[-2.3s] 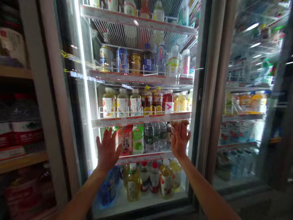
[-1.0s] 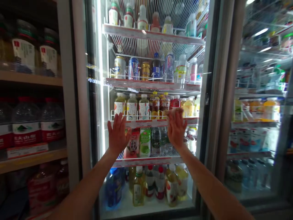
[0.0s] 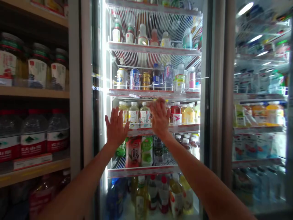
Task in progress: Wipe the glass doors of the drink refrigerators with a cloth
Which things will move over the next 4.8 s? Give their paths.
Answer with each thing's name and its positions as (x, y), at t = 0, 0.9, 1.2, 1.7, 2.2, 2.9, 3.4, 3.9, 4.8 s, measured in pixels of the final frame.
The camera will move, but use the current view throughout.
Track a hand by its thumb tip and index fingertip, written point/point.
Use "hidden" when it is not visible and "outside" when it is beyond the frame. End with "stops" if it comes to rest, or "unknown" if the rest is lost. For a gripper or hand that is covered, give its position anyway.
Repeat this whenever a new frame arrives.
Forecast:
small beige cleaning cloth: (157, 105) (157, 98) (112, 90) (145, 93) (161, 87) (163, 88) hidden hidden (103, 109)
left hand: (128, 122)/(122, 110) (161, 106)/(158, 96) (123, 97)/(119, 87) (152, 104)/(154, 94) (164, 99)/(168, 86) (169, 100)/(172, 91) unknown
right hand: (152, 116)/(149, 105) (167, 105)/(169, 90) (175, 103)/(177, 92) (175, 104)/(175, 95) (186, 93)/(188, 85) (186, 94)/(188, 85) unknown

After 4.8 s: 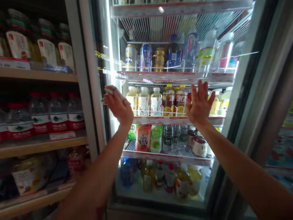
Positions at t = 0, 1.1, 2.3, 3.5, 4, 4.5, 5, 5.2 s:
small beige cleaning cloth: (110, 94) (128, 115) (154, 138) (164, 128) (173, 118) (161, 94) (127, 73) (169, 86)
left hand: (125, 99)/(115, 91) (137, 124)/(134, 114) (152, 149)/(160, 144) (159, 137)/(169, 133) (168, 129)/(182, 124) (165, 109)/(169, 97) (142, 87)/(137, 74) (169, 100)/(177, 89)
right hand: (186, 99)/(191, 83) (186, 116)/(189, 102) (188, 122)/(194, 109) (182, 135)/(183, 122) (186, 131)/(189, 118) (197, 125)/(204, 111) (203, 115)/(210, 100) (195, 106)/(200, 91)

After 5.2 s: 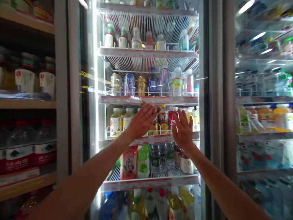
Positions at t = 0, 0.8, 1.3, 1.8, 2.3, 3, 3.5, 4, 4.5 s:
small beige cleaning cloth: (150, 109) (131, 83) (148, 81) (154, 77) (164, 82) (141, 95) (139, 101) (96, 110) (90, 123)
left hand: (151, 121)/(157, 111) (134, 95)/(134, 85) (151, 94)/(154, 85) (157, 91)/(159, 79) (166, 94)/(169, 83) (144, 108)/(148, 99) (145, 112)/(147, 101) (112, 115)/(105, 106) (106, 129)/(99, 118)
right hand: (173, 125)/(174, 113) (175, 116)/(174, 105) (177, 113)/(175, 103) (181, 112)/(180, 102) (184, 107)/(185, 95) (181, 108)/(182, 96) (178, 111)/(181, 99) (177, 121)/(179, 108) (165, 129)/(165, 116)

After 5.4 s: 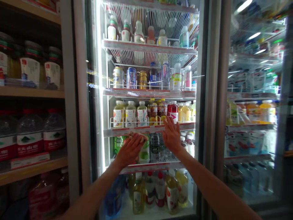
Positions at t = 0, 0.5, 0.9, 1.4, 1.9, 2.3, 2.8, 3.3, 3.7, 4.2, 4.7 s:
small beige cleaning cloth: (137, 138) (133, 136) (94, 142) (144, 137) (172, 143) (148, 160) (183, 151) (198, 140) (199, 133) (193, 123) (187, 117)
left hand: (137, 148)/(146, 142) (139, 146)/(142, 137) (110, 147)/(101, 138) (144, 150)/(142, 139) (131, 163)/(127, 152) (136, 170)/(131, 159) (136, 170)/(131, 159) (140, 162)/(136, 151) (142, 151)/(138, 138) (141, 137)/(135, 124) (140, 131)/(135, 118)
right hand: (164, 131)/(164, 119) (156, 142)/(153, 131) (158, 146)/(155, 134) (149, 153)/(145, 141) (169, 149)/(166, 141) (145, 170)/(141, 161) (179, 159)/(183, 151) (190, 145)/(195, 136) (192, 140)/(194, 129) (188, 130)/(187, 120) (184, 125)/(183, 115)

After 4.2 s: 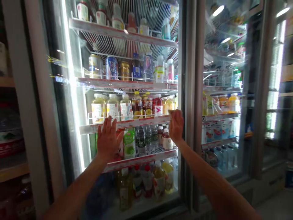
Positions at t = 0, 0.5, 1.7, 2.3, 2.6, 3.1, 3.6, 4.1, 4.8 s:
small beige cleaning cloth: (174, 114) (169, 108) (178, 82) (170, 70) (168, 72) (157, 64) (133, 71) (137, 67) (144, 72)
left hand: (123, 130)/(116, 117) (122, 124)/(116, 111) (118, 100)/(112, 87) (113, 89)/(106, 77) (113, 86)/(105, 77) (114, 81)/(107, 69) (114, 82)/(106, 69) (118, 84)/(108, 69) (119, 85)/(107, 69)
right hand: (170, 121)/(170, 111) (167, 116)/(166, 107) (172, 88)/(175, 80) (166, 78)/(166, 67) (165, 81)/(163, 71) (157, 73)/(154, 63) (132, 80)/(125, 71) (136, 79)/(130, 67) (145, 82)/(139, 71)

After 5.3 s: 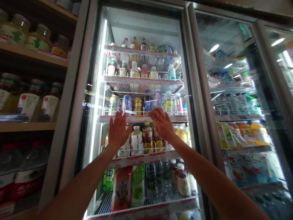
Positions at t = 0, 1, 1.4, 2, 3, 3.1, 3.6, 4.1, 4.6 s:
small beige cleaning cloth: (156, 113) (158, 111) (151, 112) (145, 114) (160, 108) (153, 113) (159, 109) (177, 107) (182, 108)
right hand: (156, 123)/(150, 114) (158, 120)/(153, 111) (150, 122)/(146, 112) (144, 124)/(139, 116) (159, 118)/(157, 108) (152, 124)/(147, 115) (157, 119)/(154, 108) (171, 115)/(173, 106) (175, 113)/(179, 105)

